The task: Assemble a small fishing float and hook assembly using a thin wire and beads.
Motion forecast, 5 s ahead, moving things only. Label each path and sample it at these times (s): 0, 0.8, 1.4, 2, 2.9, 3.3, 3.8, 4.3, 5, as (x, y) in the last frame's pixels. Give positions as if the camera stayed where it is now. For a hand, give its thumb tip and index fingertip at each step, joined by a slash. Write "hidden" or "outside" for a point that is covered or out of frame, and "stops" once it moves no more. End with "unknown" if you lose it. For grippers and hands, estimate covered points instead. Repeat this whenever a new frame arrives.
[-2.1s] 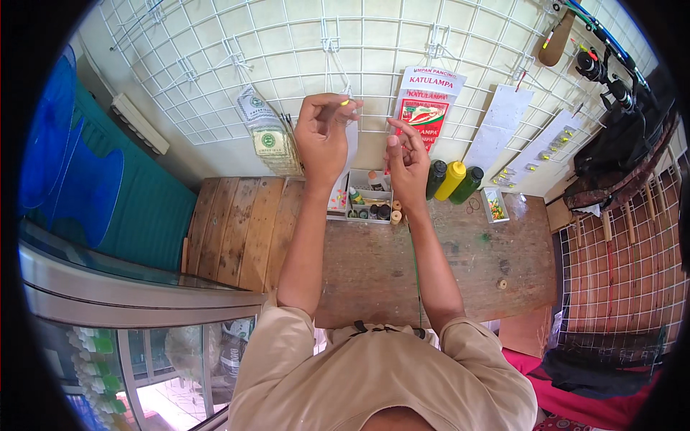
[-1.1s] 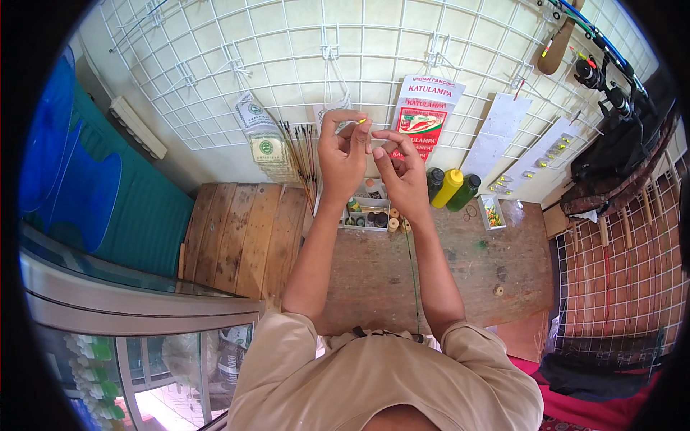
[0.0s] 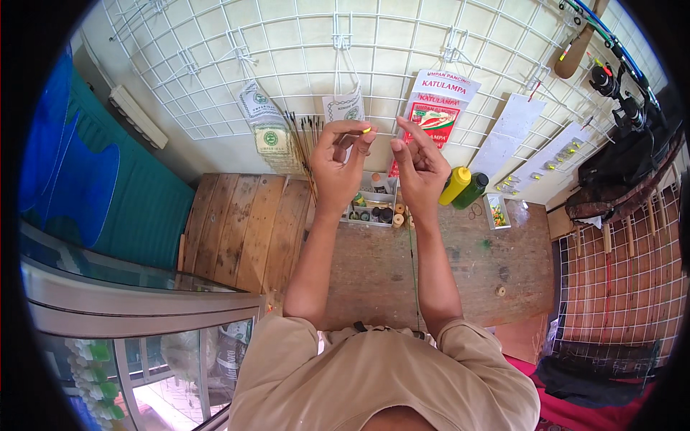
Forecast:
small yellow float bead: (367, 130) hidden hidden (434, 156) (497, 303) (506, 328) (506, 321) (492, 314) (473, 308)
thin green stem with fishing line: (412, 262) (412, 258) (418, 254) (440, 258) (485, 325) (482, 348) (492, 347) (478, 341) (465, 339)
left hand: (372, 136)/(364, 128) (398, 189)/(396, 181) (403, 171)/(398, 167) (437, 161)/(428, 153) (501, 307)/(495, 298) (512, 333)/(506, 323) (508, 326)/(504, 318) (495, 320)/(491, 310) (477, 314)/(473, 306)
right hand: (390, 142)/(400, 119) (397, 136)/(399, 134) (420, 171)/(421, 169) (454, 173)/(451, 170) (508, 301)/(506, 296) (505, 324)/(507, 320) (511, 324)/(509, 317) (497, 311)/(491, 307) (486, 308)/(481, 307)

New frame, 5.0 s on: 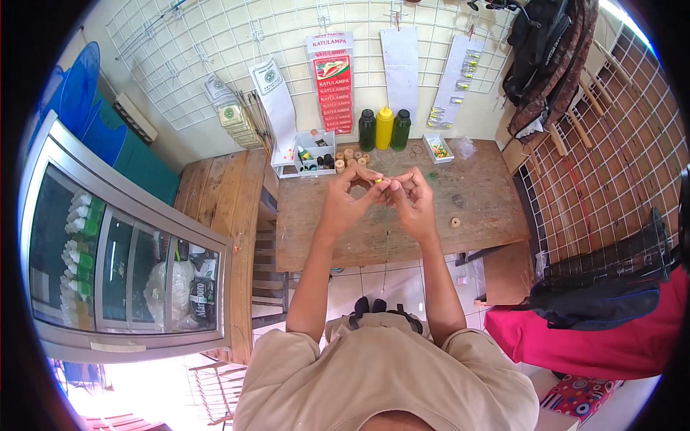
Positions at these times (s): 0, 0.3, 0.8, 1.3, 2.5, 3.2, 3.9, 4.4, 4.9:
small yellow float bead: (378, 181) (389, 188) (396, 216) (397, 212) (370, 187) (357, 164) (354, 164) stops
thin green stem with fishing line: (387, 221) (394, 227) (401, 238) (408, 250) hidden (390, 234) (386, 234) stops
left hand: (385, 186)/(378, 179) (394, 195)/(388, 187) (400, 220)/(394, 214) (400, 217)/(394, 209) (375, 190)/(363, 182) (360, 169)/(350, 161) (357, 168)/(349, 161) unknown
right hand: (393, 181)/(392, 186) (403, 189)/(402, 192) (414, 214)/(413, 213) (421, 191)/(419, 188) (399, 186)/(404, 178) (381, 174)/(387, 164) (377, 178)/(383, 164) stops

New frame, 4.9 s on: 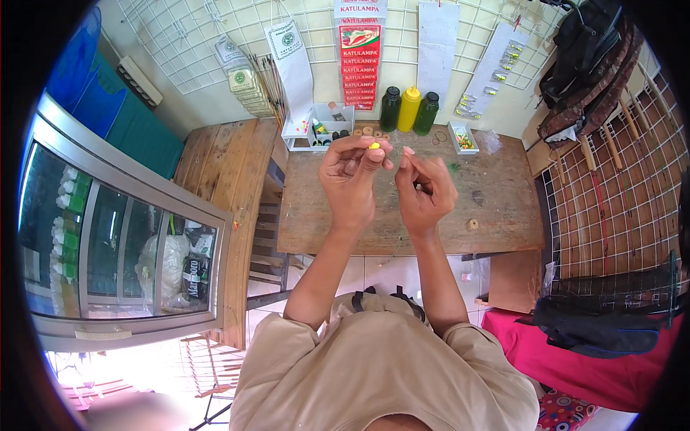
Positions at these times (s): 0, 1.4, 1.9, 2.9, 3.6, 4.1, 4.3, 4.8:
thin green stem with fishing line: (401, 232) hidden (402, 210) (421, 199) (429, 205) (432, 203) (434, 205) (436, 212)
left hand: (375, 153)/(366, 141) (385, 151)/(386, 139) (354, 127)/(354, 120) (384, 133)/(382, 129) (402, 137)/(399, 131) (409, 129)/(406, 125) (412, 130)/(410, 125) (416, 133)/(412, 126)
right hand: (398, 163)/(408, 149) (395, 156)/(403, 143) (377, 168)/(411, 133) (387, 201)/(398, 179) (394, 216)/(404, 191) (397, 209)/(409, 183) (399, 211)/(411, 186) (400, 216)/(413, 190)

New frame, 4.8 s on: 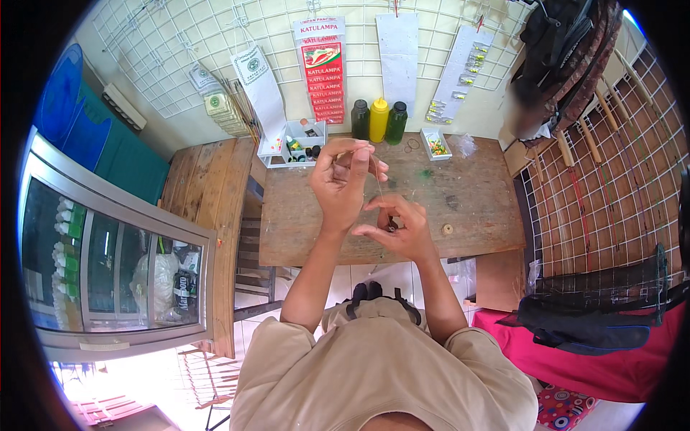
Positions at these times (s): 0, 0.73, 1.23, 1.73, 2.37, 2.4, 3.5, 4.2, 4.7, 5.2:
small yellow float bead: hidden hidden hidden hidden hidden hidden hidden (371, 151) (364, 147) (351, 145)
thin green stem with fishing line: (391, 225) (390, 221) (391, 230) (390, 227) (388, 236) (387, 236) (394, 228) (389, 236) (385, 244) (374, 229)
left hand: (362, 153)/(360, 146) (358, 145)/(356, 138) (364, 150)/(362, 142) (363, 144)/(361, 136) (358, 147)/(356, 139) (359, 147)/(356, 139) (365, 152)/(363, 145) (375, 155)/(358, 131) (368, 154)/(362, 141) (356, 153)/(355, 141)
right hand: (357, 231)/(369, 205) (360, 226)/(375, 218) (360, 231)/(376, 228) (360, 231)/(373, 228) (356, 238)/(371, 237) (355, 240)/(370, 239) (367, 234)/(373, 214) (376, 151)/(376, 132) (381, 140)/(377, 134) (380, 136)/(379, 127)

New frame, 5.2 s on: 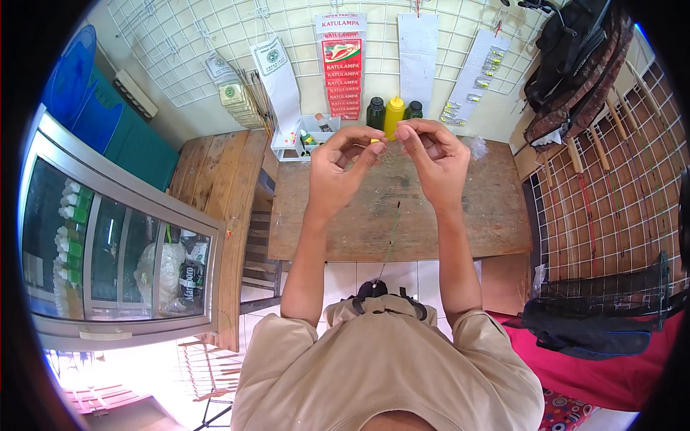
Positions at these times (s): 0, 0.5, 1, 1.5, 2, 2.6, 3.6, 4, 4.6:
small yellow float bead: (374, 140) hidden hidden hidden (362, 152) (368, 162) (360, 158) (365, 162) hidden
thin green stem with fishing line: (395, 224) (388, 217) (388, 220) (384, 220) (377, 218) (376, 213) stops
left hand: (380, 148)/(379, 136) (370, 147)/(372, 138) (365, 154)/(369, 146) (360, 155)/(368, 143) (364, 157)/(366, 145) (368, 167)/(367, 160) (366, 165)/(368, 155) (370, 167)/(372, 160) (374, 182)/(376, 175)
right hand: (405, 133)/(404, 124) (396, 135)/(399, 125) (392, 148)/(387, 133) (394, 150)/(389, 136) (400, 138)/(399, 126) (414, 127)/(414, 118) (407, 156)/(404, 141) (422, 137)/(417, 127) (430, 125)/(425, 114)

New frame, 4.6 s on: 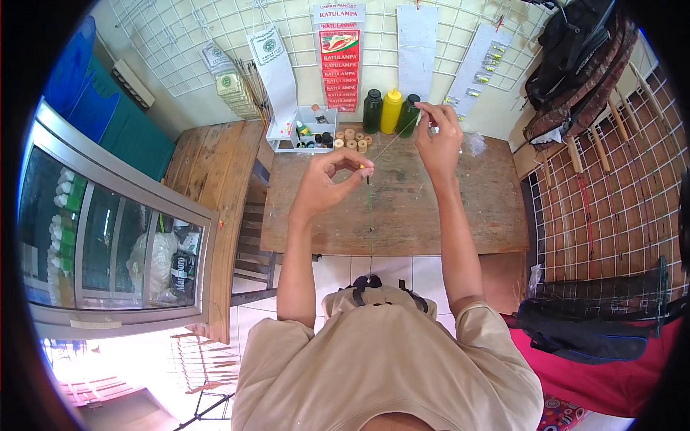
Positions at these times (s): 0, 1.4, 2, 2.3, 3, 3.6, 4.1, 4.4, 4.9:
small yellow float bead: hidden (366, 180) (353, 156) (355, 153) (356, 149) (356, 150) hidden hidden hidden
thin green stem with fishing line: (370, 203) (369, 213) (362, 195) (363, 194) (362, 191) (362, 191) (358, 191) stops
left hand: (367, 173)/(368, 166) (366, 184)/(370, 177) (357, 161)/(358, 152) (359, 159)/(360, 149) (359, 154)/(358, 136) (357, 155)/(357, 140) (356, 156)/(359, 149) (359, 159)/(363, 154) (353, 156)/(355, 150)
right hand: (427, 117)/(421, 105) (433, 128)/(431, 122) (408, 162)/(398, 153) (397, 163)/(389, 146) (408, 148)/(405, 138) (386, 159)/(370, 147) (398, 139)/(398, 128) (417, 120)/(419, 114) (443, 121)/(447, 117)

